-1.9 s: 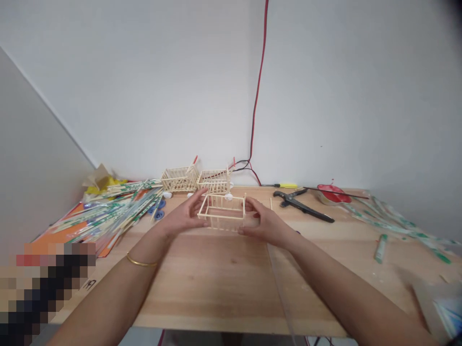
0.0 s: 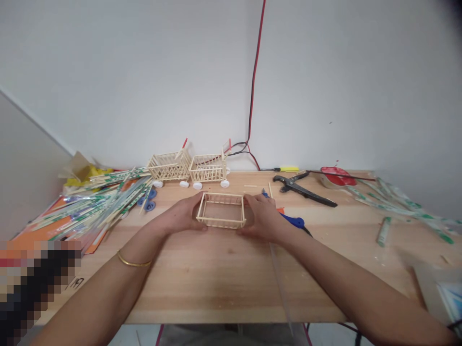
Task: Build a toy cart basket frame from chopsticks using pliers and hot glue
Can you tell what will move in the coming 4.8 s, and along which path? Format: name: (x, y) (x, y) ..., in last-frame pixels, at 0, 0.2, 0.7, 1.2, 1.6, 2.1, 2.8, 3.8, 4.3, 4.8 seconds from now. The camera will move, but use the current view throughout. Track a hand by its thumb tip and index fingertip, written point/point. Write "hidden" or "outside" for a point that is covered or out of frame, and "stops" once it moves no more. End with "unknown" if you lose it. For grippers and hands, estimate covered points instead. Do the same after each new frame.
chopstick basket frame without wheels: (222, 210) (221, 210) (221, 210) (221, 210) (210, 215) (206, 223) (208, 225) (193, 236) (196, 236) (198, 239)
blue hot glue gun: (287, 218) (287, 218) (287, 218) (287, 218) (287, 218) (287, 218) (287, 218) (262, 211) (253, 208) (252, 208)
left hand: (207, 228)/(213, 199) (206, 228)/(213, 200) (208, 235)/(214, 198) (205, 228)/(211, 199) (197, 219)/(204, 187) (202, 204)/(207, 190) (208, 205)/(210, 206) (204, 210)/(208, 207) stops
right hand: (239, 232)/(242, 204) (239, 232)/(242, 203) (239, 233)/(242, 203) (239, 234)/(242, 202) (233, 246)/(234, 219) (234, 239)/(229, 229) (230, 237)/(233, 239) unknown

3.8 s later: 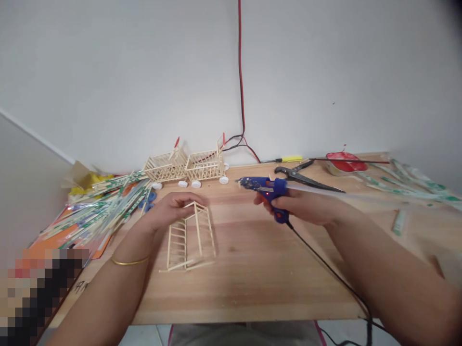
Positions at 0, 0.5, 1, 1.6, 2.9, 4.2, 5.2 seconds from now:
chopstick basket frame without wheels: (191, 237) (194, 237) (195, 240) (195, 241) (205, 237) (210, 238) (215, 220)
blue hot glue gun: (256, 209) (246, 206) (246, 205) (247, 205) (259, 206) stops
left hand: (201, 209)/(205, 206) (200, 209)/(203, 204) (201, 210)/(204, 205) (201, 210)/(204, 205) (210, 212)/(212, 205) (191, 235)/(207, 208) (197, 238)/(204, 187)

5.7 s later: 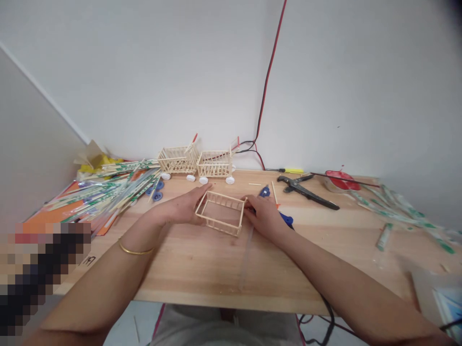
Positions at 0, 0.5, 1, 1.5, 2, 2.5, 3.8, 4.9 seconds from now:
chopstick basket frame without wheels: (221, 212) (227, 205) (223, 202) (222, 196) (224, 203) (224, 200) (223, 203) (222, 205)
left hand: (205, 223)/(213, 186) (211, 216)/(212, 179) (210, 203)/(212, 185) (209, 204)/(212, 183) (211, 220)/(214, 185) stops
right hand: (246, 209)/(242, 205) (252, 204)/(249, 201) (253, 197)/(247, 199) (245, 217)/(249, 189) (242, 225)/(245, 189) (244, 221)/(246, 187) (242, 226)/(245, 192) (240, 228)/(244, 195)

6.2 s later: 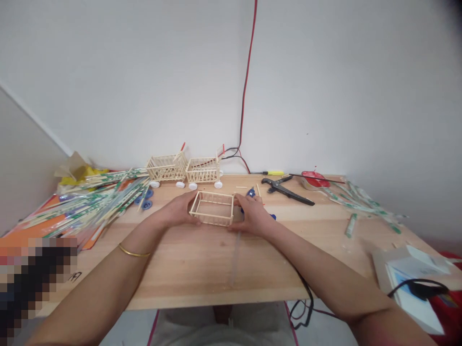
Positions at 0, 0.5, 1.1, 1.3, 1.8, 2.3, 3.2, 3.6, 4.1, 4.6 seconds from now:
chopstick basket frame without wheels: (212, 209) (212, 208) (213, 209) (213, 209) (213, 209) (212, 206) (212, 208) (213, 206) (226, 195) (226, 193)
left hand: (200, 223)/(205, 197) (200, 223)/(204, 200) (200, 224)/(205, 198) (199, 229)/(204, 192) (195, 220)/(198, 189) (196, 219)/(198, 187) (196, 221)/(198, 187) (198, 213)/(200, 183) (189, 204)/(196, 176) (190, 202)/(196, 177)
right hand: (229, 230)/(232, 197) (229, 230)/(232, 198) (229, 230)/(231, 200) (230, 234)/(232, 199) (231, 230)/(232, 204) (232, 226)/(233, 202) (231, 225)/(233, 195) (231, 218)/(234, 188) (249, 185)/(238, 188) (247, 183)/(239, 190)

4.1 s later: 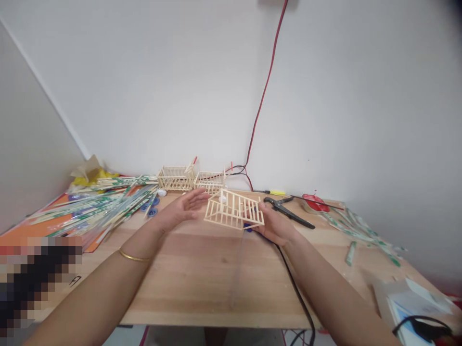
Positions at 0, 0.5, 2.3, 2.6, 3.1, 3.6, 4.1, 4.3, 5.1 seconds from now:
chopstick basket frame without wheels: (233, 210) (232, 208) (233, 208) (232, 208) (218, 215) (214, 223) stops
left hand: (198, 215)/(206, 189) (200, 213)/(206, 189) (207, 207)/(209, 206) (204, 205)/(207, 205) (201, 227)/(206, 193) (197, 232)/(204, 201) (199, 229)/(205, 202) (198, 229)/(204, 201) (196, 231)/(203, 199)

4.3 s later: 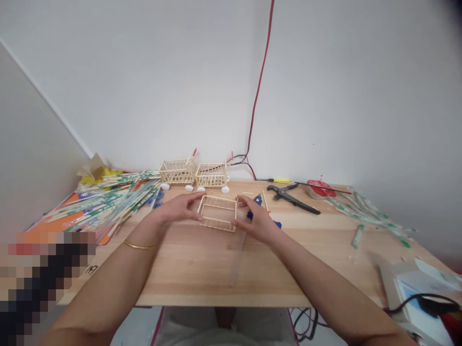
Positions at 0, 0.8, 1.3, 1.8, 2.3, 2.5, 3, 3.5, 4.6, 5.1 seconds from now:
chopstick basket frame without wheels: (217, 212) (218, 210) (217, 213) (218, 208) (219, 207) (226, 208) (230, 203) (219, 209) stops
left hand: (202, 220)/(207, 192) (200, 222)/(206, 191) (198, 226)/(204, 194) (199, 220)/(206, 191) (201, 223)/(210, 190) (208, 228)/(216, 192) (210, 208)/(214, 188) (199, 202)/(205, 187) (210, 223)/(211, 228) (204, 224)/(203, 222)
right hand: (234, 223)/(237, 197) (235, 228)/(239, 193) (234, 232)/(237, 195) (236, 223)/(242, 192) (236, 221)/(246, 189) (240, 222)/(248, 190) (237, 219)/(250, 186) (240, 214)/(236, 210) (236, 222)/(233, 222) (265, 198)/(266, 203)

